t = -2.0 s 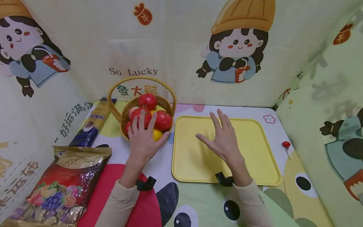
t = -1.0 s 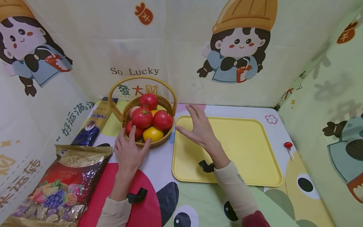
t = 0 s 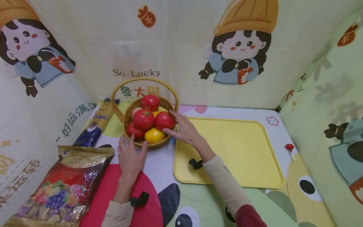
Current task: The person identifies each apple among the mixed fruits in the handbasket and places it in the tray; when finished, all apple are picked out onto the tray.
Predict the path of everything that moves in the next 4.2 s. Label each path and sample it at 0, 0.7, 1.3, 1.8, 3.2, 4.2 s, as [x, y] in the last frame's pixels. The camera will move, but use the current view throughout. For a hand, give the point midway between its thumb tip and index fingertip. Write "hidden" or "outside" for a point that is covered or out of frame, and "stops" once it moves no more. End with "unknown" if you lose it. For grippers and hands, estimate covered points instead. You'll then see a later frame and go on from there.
red apple: [164, 122] [164, 124] [162, 126] [171, 124] [186, 123] [186, 123]
right hand: [165, 121] [163, 121] [160, 125] [168, 123] [186, 122] [182, 116]

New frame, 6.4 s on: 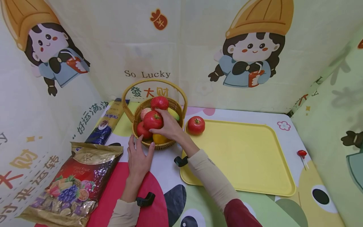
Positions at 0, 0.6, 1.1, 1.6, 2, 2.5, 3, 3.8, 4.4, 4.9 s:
red apple: [153, 121] [165, 122] [183, 125] [200, 122] [209, 121] [216, 124] stops
right hand: [151, 120] [163, 123] [181, 125] [198, 122] [208, 120] [216, 123] [217, 125] [216, 116] [192, 114] [167, 116]

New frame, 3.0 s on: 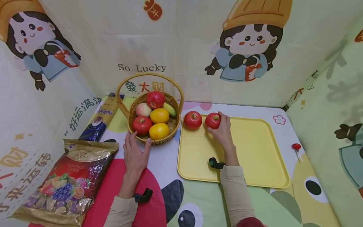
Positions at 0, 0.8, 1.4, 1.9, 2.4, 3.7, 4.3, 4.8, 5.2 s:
right hand: [214, 120] [213, 111] [189, 110] [164, 112] [148, 114] [137, 125] [135, 126] [134, 124] [137, 122]

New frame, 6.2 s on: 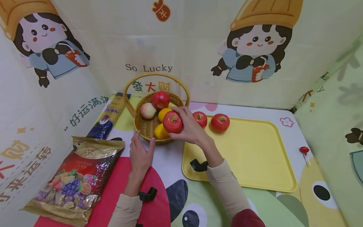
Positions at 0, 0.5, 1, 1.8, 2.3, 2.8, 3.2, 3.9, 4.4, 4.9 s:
red apple: [173, 122] [191, 125] [208, 125] [234, 119] [243, 123] [242, 126] stops
right hand: [169, 122] [187, 125] [205, 125] [234, 119] [244, 121] [244, 124] [245, 123] [247, 122] [247, 117] [238, 114]

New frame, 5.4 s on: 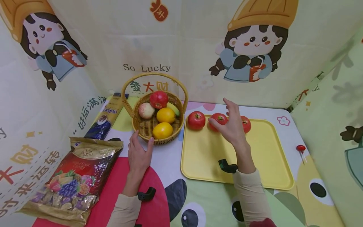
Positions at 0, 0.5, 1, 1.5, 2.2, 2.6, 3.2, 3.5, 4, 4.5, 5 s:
right hand: [217, 109] [196, 107] [177, 108] [163, 106] [158, 99] [157, 95] [157, 94] [157, 94] [159, 97] [159, 96] [157, 101]

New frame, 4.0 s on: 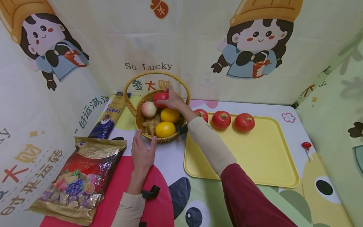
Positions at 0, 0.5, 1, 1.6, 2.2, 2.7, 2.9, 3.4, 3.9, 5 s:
red apple: [161, 100] [162, 98] [160, 102] [178, 110] [203, 117] [225, 118] [236, 116] [260, 116] [270, 120] [267, 125]
right hand: [160, 96] [161, 95] [159, 100] [177, 110] [202, 117] [224, 116] [236, 114] [262, 111] [274, 116] [271, 122]

